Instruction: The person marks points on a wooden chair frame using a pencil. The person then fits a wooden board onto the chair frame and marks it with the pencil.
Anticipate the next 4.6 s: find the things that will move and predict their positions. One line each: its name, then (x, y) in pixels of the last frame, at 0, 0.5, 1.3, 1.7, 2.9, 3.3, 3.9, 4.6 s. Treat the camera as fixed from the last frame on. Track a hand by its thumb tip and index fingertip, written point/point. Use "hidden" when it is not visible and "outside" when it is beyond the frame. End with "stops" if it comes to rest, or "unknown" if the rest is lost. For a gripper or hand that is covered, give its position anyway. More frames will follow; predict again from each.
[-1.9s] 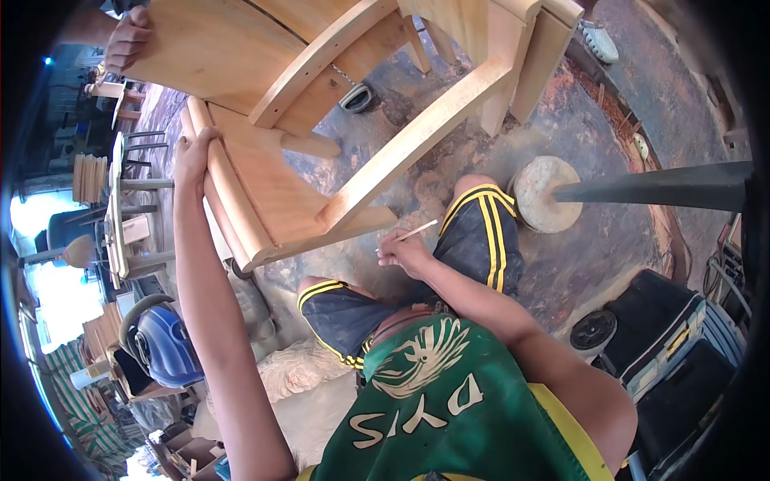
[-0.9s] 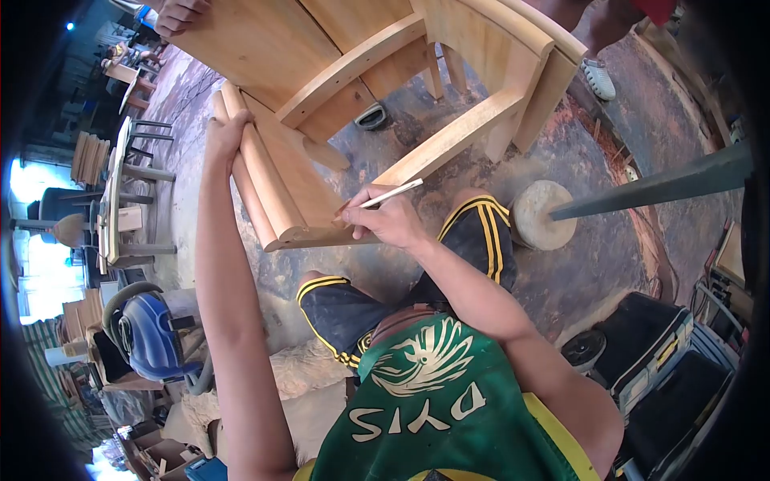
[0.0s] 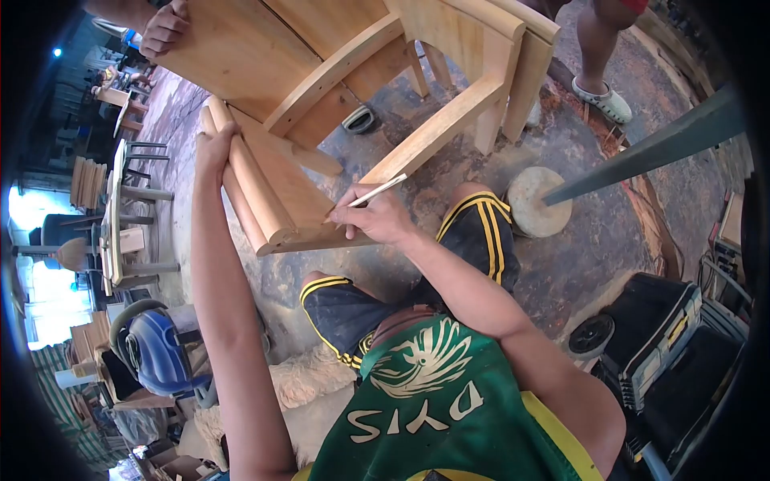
light wooden pencil: (367, 197) (375, 199) (448, 248) (444, 250) (434, 252) (435, 250) stops
left hand: (237, 126)/(217, 136) (237, 126)/(215, 134) (231, 127)/(204, 133) (234, 126)/(199, 133) (234, 128)/(196, 129) (236, 124)/(205, 131) stops
right hand: (334, 216)/(340, 217) (342, 220)/(352, 221) (432, 241)/(425, 252) (428, 249)/(424, 256) (419, 258)/(418, 261) (423, 238)/(419, 256) (419, 230)/(402, 248) (422, 226)/(402, 246)

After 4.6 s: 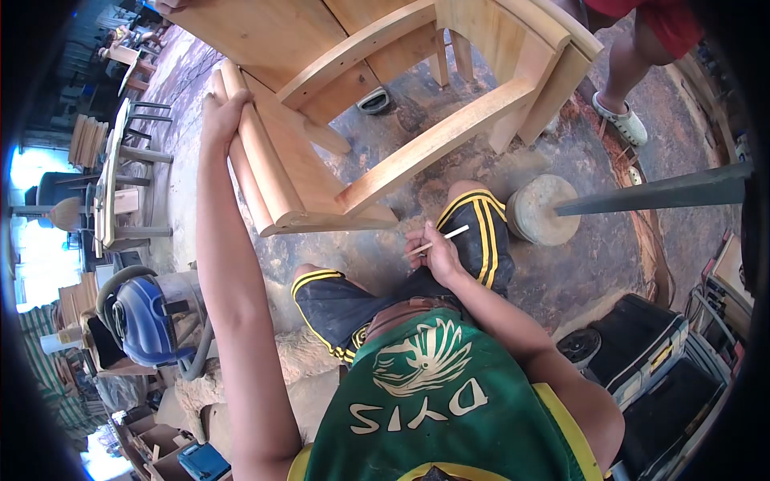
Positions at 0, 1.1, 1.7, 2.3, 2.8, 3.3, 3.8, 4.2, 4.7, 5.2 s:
light wooden pencil: (438, 240) (446, 240) (445, 239) (445, 240) (444, 240) (444, 241) (443, 240) (441, 241) (552, 115) (558, 66)
right hand: (431, 220)/(407, 238) (444, 219)/(415, 235) (441, 218)/(413, 234) (442, 219)/(413, 235) (440, 220)/(413, 234) (441, 219)/(413, 234) (439, 219)/(412, 234) (432, 222)/(408, 236) (521, 116)/(546, 85) (538, 77)/(571, 35)

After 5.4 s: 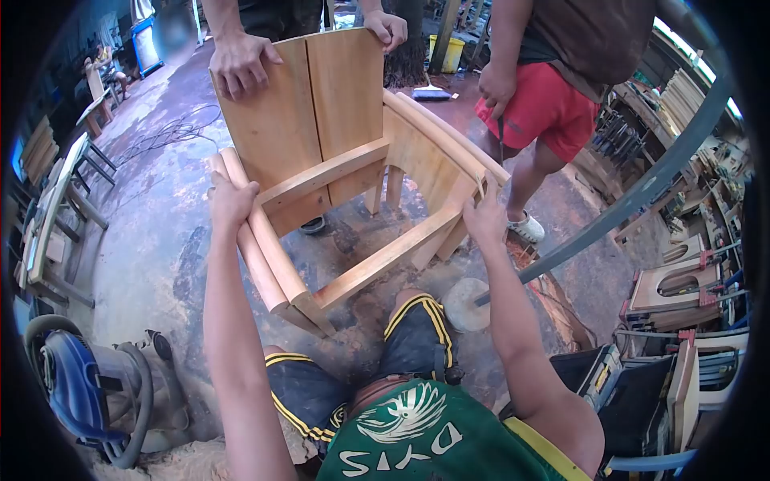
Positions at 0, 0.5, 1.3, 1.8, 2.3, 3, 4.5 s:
light wooden pencil: (481, 190) (406, 169) (399, 171) (438, 184) (467, 206) (452, 203) (370, 154)
left hand: (253, 187)/(211, 172) (253, 187)/(212, 173) (253, 187)/(222, 166) (250, 187)/(220, 167) (250, 190)/(223, 169) (253, 188)/(215, 170) (259, 206)/(221, 189)
right hand: (471, 200)/(493, 171) (419, 184)/(420, 152) (409, 189)/(408, 153) (441, 160)/(430, 180) (449, 206)/(451, 207) (440, 193)/(438, 196) (381, 163)/(375, 140)

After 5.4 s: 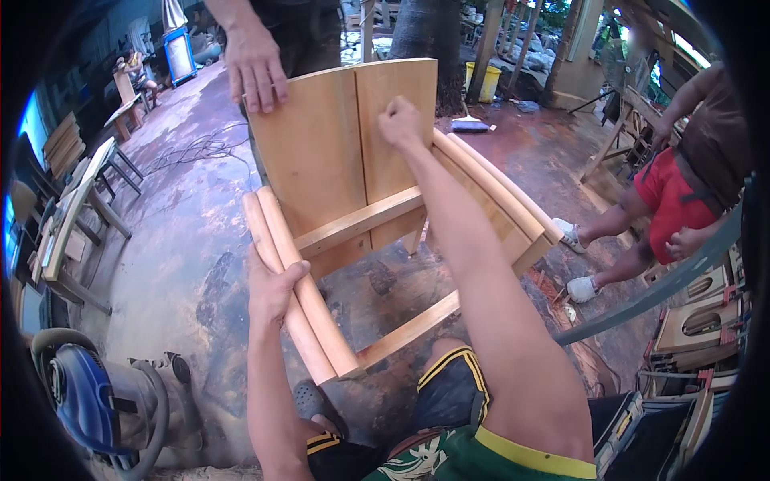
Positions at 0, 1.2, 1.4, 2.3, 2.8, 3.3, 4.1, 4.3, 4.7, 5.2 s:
light wooden pencil: (392, 109) (375, 108) (375, 109) (367, 118) (359, 117) (359, 119) (357, 120) (355, 121) (372, 143) (410, 224)
right hand: (387, 109)/(393, 111) (382, 129)/(383, 129) (383, 131)/(383, 130) (370, 140)/(378, 141) (365, 140)/(373, 136) (368, 140)/(374, 137) (373, 143)/(374, 141) (372, 145)/(372, 142) (369, 163)/(372, 174) (402, 210)/(390, 230)

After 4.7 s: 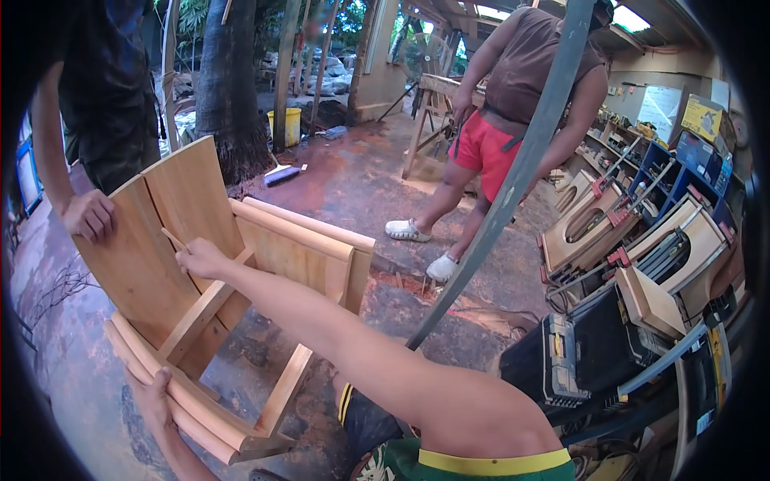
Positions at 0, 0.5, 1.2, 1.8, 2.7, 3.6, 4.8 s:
light wooden pencil: (176, 239) (233, 297) (336, 333) (234, 296) (260, 277) (458, 117) hidden
right hand: (179, 258)/(186, 267) (221, 288)/(220, 310) (325, 327)/(324, 353) (219, 290)/(225, 319) (241, 270)/(231, 294) (433, 130)/(467, 118) (345, 264)/(336, 240)

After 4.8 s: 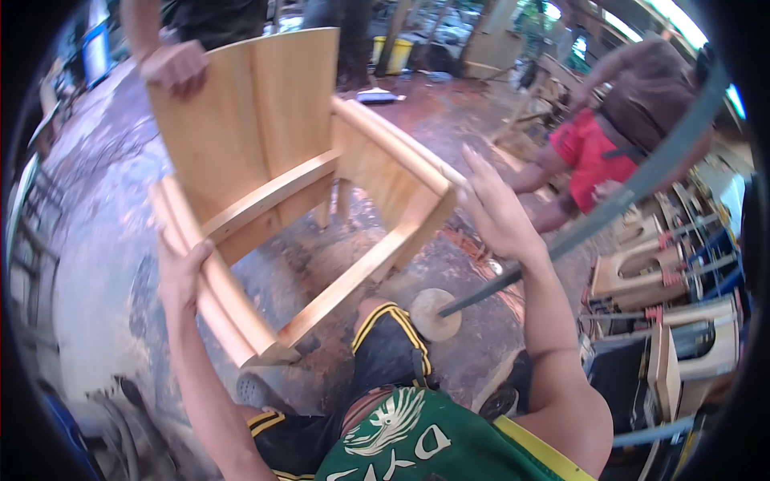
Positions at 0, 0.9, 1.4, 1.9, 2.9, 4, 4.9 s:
light wooden pencil: hidden (363, 190) (280, 119) (254, 20) (340, 20) (312, 148) (298, 160)
right hand: (462, 193)/(458, 166) (372, 195)/(361, 186) (289, 136)/(289, 107) (265, 37)/(255, 36) (348, 31)/(352, 30) (293, 170)/(337, 142) (293, 177)/(316, 150)

